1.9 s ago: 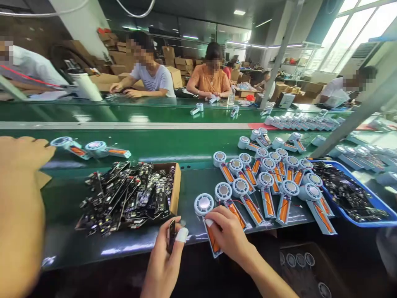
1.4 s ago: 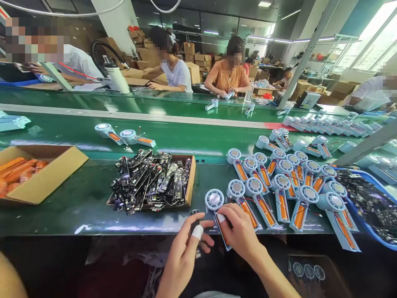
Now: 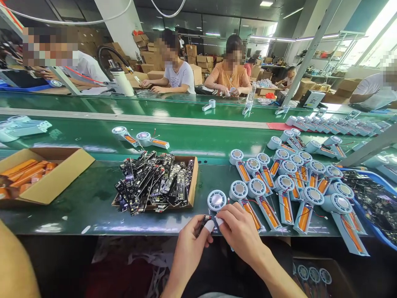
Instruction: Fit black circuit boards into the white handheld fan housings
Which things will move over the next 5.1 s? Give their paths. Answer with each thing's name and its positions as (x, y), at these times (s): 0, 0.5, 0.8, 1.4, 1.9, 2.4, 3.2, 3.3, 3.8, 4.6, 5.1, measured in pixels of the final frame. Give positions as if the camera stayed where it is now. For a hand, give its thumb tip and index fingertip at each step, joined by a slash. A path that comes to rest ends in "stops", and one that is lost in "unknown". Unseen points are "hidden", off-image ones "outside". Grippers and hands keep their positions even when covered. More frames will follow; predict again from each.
white handheld fan housing: (218, 209) (218, 210) (218, 208) (220, 211) (220, 217) stops
black circuit board: (203, 223) (206, 226) (211, 220) (211, 219) (204, 218) (207, 223) (208, 216) (209, 217) (211, 218) (205, 218) (207, 224)
left hand: (214, 221)/(212, 223) (212, 222)/(217, 231) (209, 226)/(218, 219) (211, 221)/(221, 222) (202, 225)/(209, 217) (202, 225)/(208, 220) (205, 221)/(206, 212) (205, 223)/(207, 213) (206, 226)/(214, 218) (200, 230)/(215, 214) (201, 231)/(212, 215)
right hand: (224, 217)/(216, 221) (222, 216)/(218, 228) (221, 216)/(214, 222) (222, 217)/(212, 217) (233, 218)/(225, 211) (215, 221)/(208, 221) (219, 217)/(214, 220) (220, 215)/(215, 219) (219, 215)/(212, 216) (231, 215)/(221, 213) (219, 213)/(214, 212)

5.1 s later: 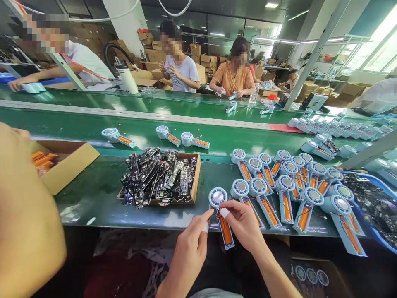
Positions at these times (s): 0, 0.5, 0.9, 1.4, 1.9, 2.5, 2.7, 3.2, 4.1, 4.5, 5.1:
black circuit board: (209, 219) (207, 218) (213, 213) (213, 214) (225, 224) (240, 239) (225, 238) (241, 235) (248, 235) (248, 228) (233, 236)
left hand: (203, 226)/(214, 211) (204, 223)/(209, 213) (208, 227)/(214, 213) (207, 223)/(219, 214) (213, 223)/(222, 211) (231, 221)/(233, 214) (225, 218)/(228, 208) (225, 222)/(222, 205) (227, 226)/(221, 206) (228, 221)/(225, 212) (223, 217)/(223, 219)
right hand: (221, 209)/(216, 208) (223, 214)/(213, 214) (224, 214)/(216, 220) (224, 212)/(214, 210) (222, 210)/(216, 217) (226, 223)/(225, 224) (223, 231)/(220, 233) (239, 209)/(233, 209) (240, 220)/(247, 220) (243, 228)/(242, 219) (223, 242)/(233, 253)

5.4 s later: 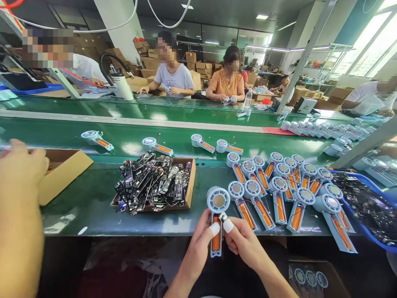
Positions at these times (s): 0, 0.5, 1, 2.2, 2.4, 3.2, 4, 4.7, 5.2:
white handheld fan housing: (217, 215) (217, 210) (213, 204) (211, 185) stops
black circuit board: (223, 220) (228, 228) (217, 227) (204, 192) stops
white handheld fan housing: (241, 203) (241, 203) (241, 203) (248, 205) (248, 206) (247, 205) (245, 212) (244, 208) (246, 215)
black circuit board: hidden hidden hidden (177, 166) (217, 211) (221, 218) (221, 219) (227, 219) (228, 220)
left hand: (217, 220)/(219, 209) (214, 214)/(215, 205) (215, 212)/(214, 204) (179, 176)/(176, 175) (213, 202)/(211, 199) (232, 218)/(229, 229) (233, 219)/(228, 227) (225, 224)/(230, 222) (226, 223)/(234, 222)
right hand: (224, 221)/(229, 239) (226, 231)/(223, 213) (226, 238)/(217, 209) (248, 210)/(239, 202) (247, 205)/(239, 205) (248, 214)/(241, 213) (238, 221)/(228, 214) (237, 216)/(230, 219) (238, 216)/(230, 216)

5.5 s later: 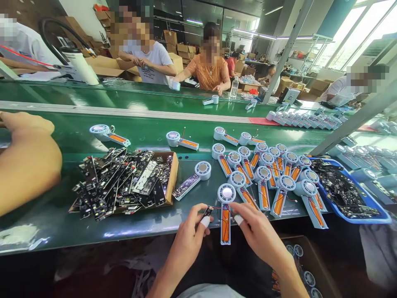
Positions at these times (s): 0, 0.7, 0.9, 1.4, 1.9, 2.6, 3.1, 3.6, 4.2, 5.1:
left hand: (205, 217)/(209, 208) (205, 220)/(213, 222) (210, 216)/(216, 216) (208, 216)/(211, 208) (207, 221)/(215, 210) (202, 218)/(206, 201) (198, 220)/(214, 207) (199, 224)/(217, 212) (202, 220)/(211, 207) (205, 222)/(216, 208)
right hand: (241, 216)/(226, 206) (225, 205)/(216, 207) (223, 209)/(214, 212) (224, 208)/(216, 210) (221, 208)/(216, 214) (233, 213)/(218, 216) (229, 209)/(220, 211) (225, 212)/(216, 213) (222, 208)/(212, 209) (220, 210)/(212, 213)

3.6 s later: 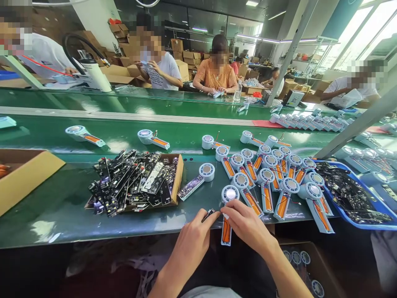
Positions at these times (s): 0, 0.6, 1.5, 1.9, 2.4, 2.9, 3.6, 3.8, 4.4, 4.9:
white handheld fan housing: (228, 210) (228, 208) (228, 209) (229, 211) (229, 212) (231, 213) (222, 212) (222, 212) (218, 208) (220, 214)
black circuit board: (208, 214) (214, 209) hidden hidden hidden (247, 236) (243, 237) (237, 224) (229, 232) (223, 218)
left hand: (203, 224)/(220, 212) (206, 220)/(215, 207) (209, 222)/(220, 208) (214, 221)/(226, 213) (213, 220)/(226, 213) (219, 214)/(225, 217) (229, 222)/(226, 208) (225, 218)/(224, 208) (220, 212)/(219, 212) (212, 210)/(224, 206)
right hand: (229, 213)/(220, 213) (226, 209)/(216, 210) (224, 210)/(216, 213) (223, 212)/(218, 215) (223, 213)/(219, 216) (228, 209)/(229, 220) (238, 209)/(233, 218) (232, 224)/(231, 216) (233, 234)/(236, 238) (222, 218)/(234, 241)

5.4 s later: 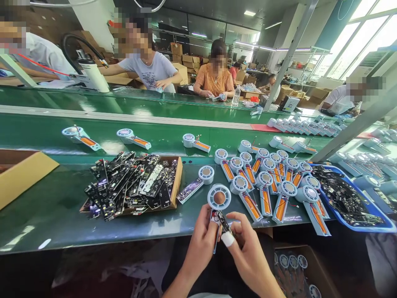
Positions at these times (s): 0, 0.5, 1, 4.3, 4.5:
white handheld fan housing: (217, 209) (215, 206) (216, 204) (261, 132) (261, 132)
black circuit board: (225, 225) (227, 228) (219, 223) (263, 136) (263, 136)
white handheld fan housing: (195, 142) (195, 142) (195, 142) (226, 133) (206, 124)
left hand: (220, 215)/(221, 211) (218, 218)/(215, 206) (216, 213)/(216, 203) stops
right hand: (226, 229)/(223, 222) (227, 230)/(222, 211) (222, 239)/(218, 208) (217, 141)/(219, 139) (199, 140)/(200, 137)

